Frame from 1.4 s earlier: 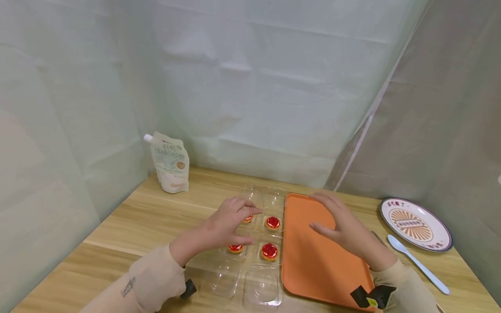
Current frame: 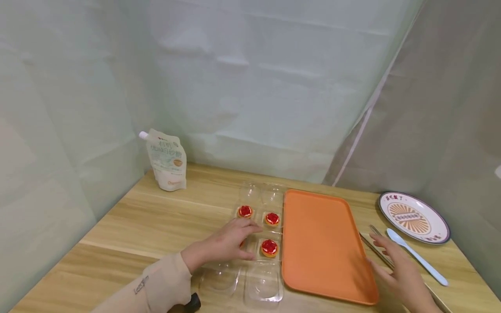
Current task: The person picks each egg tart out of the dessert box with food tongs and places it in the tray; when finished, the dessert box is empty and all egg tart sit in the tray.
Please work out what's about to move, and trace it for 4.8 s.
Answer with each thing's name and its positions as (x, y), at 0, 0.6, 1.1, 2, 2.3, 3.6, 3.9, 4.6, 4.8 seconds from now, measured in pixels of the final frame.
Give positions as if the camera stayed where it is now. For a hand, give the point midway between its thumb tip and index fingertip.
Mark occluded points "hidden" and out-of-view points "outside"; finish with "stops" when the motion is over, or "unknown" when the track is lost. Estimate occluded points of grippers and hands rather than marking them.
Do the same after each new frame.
metal food tongs: (391, 260) (391, 260) (391, 260) (410, 263) (410, 263) (416, 260) (419, 251) (413, 252) (409, 255)
right hand: (362, 249) (375, 250) (385, 255) (392, 265) (393, 267) (405, 263) (406, 256) (391, 251) (382, 251)

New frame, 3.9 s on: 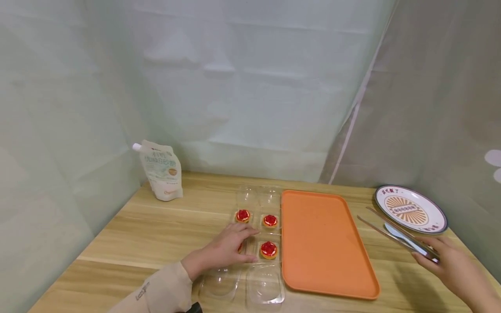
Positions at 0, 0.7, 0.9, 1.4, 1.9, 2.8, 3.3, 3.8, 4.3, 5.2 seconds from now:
metal food tongs: (407, 241) (392, 238) (384, 238) (365, 242) (346, 248) (322, 251) (315, 250) (315, 249) (321, 249) (342, 249)
egg tart with red topping: (268, 250) (268, 250) (268, 250) (268, 250) (268, 250) (268, 250) (268, 250) (269, 249) (271, 245) (286, 237)
right hand: (405, 249) (389, 244) (379, 245) (361, 247) (339, 253) (312, 256) (307, 256) (306, 256) (309, 255) (329, 255)

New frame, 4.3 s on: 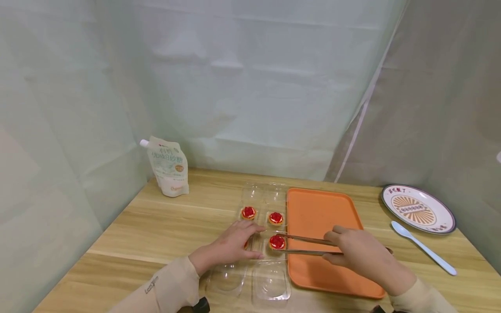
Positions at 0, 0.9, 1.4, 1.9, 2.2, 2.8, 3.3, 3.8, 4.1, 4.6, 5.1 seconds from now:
metal food tongs: (329, 248) (350, 248) (364, 253) (378, 259) (383, 264) (384, 266) (381, 259) (364, 248) (347, 244) (314, 244) (290, 244)
egg tart with red topping: (277, 243) (293, 235) (308, 238) (320, 241) (324, 246) stops
left hand: (256, 243) (256, 243) (256, 244) (256, 243) (256, 243) (256, 243) (256, 243) (243, 236) (231, 237) (225, 239) (224, 239)
right hand: (316, 254) (336, 254) (351, 259) (364, 265) (368, 269) (370, 271) (366, 262) (351, 253) (334, 248) (302, 248) (282, 248)

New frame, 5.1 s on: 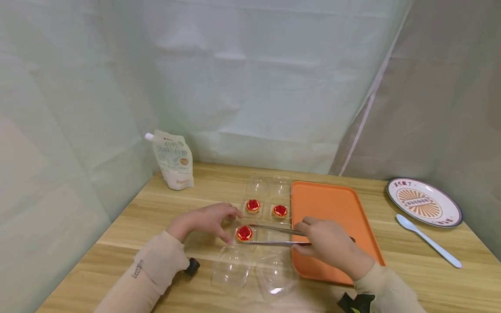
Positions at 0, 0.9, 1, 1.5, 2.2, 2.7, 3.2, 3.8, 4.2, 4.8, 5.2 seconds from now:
metal food tongs: (294, 237) (290, 235) (290, 235) (299, 234) (326, 233) (347, 236) (361, 244) (365, 253) (367, 252) (363, 241) (359, 229)
egg tart with red topping: (244, 233) (245, 234) (245, 234) (250, 230) (273, 223) (290, 224) (302, 231) (307, 239) stops
left hand: (229, 232) (229, 233) (229, 232) (229, 232) (229, 232) (229, 232) (229, 232) (229, 232) (230, 231) (231, 220) (238, 210)
right hand: (287, 240) (281, 241) (282, 241) (287, 238) (312, 237) (331, 241) (345, 249) (350, 257) (352, 255) (348, 244) (343, 232)

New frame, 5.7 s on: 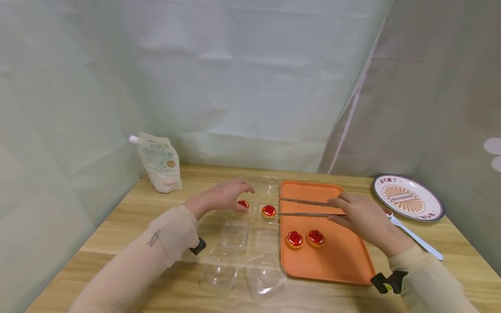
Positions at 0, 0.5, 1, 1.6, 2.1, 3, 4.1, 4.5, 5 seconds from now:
metal food tongs: (333, 210) (323, 202) (318, 202) (311, 203) (313, 205) (335, 211) (366, 228) (368, 231) (368, 232)
egg tart with red topping: (268, 210) (268, 210) (268, 210) (268, 210) (270, 210) (285, 205) (312, 218) (314, 222) (313, 223)
left hand: (243, 203) (254, 206) stops
right hand: (320, 213) (310, 206) (305, 207) (299, 208) (300, 209) (322, 215) (350, 232) (352, 235) (353, 235)

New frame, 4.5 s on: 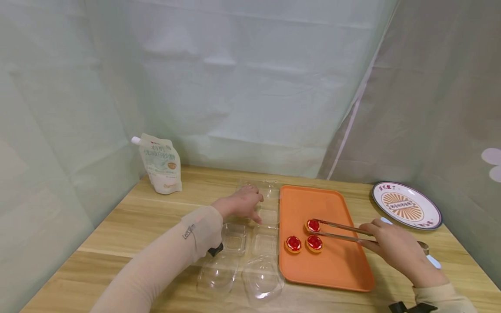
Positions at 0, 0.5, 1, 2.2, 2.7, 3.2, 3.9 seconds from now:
metal food tongs: (366, 237) (367, 238) (367, 235) (327, 216) (304, 211) (291, 203) (282, 201)
left hand: (254, 212) (254, 213) (254, 207) (229, 206) stops
right hand: (351, 240) (352, 241) (351, 237) (312, 219) (292, 213) (277, 207) (270, 207)

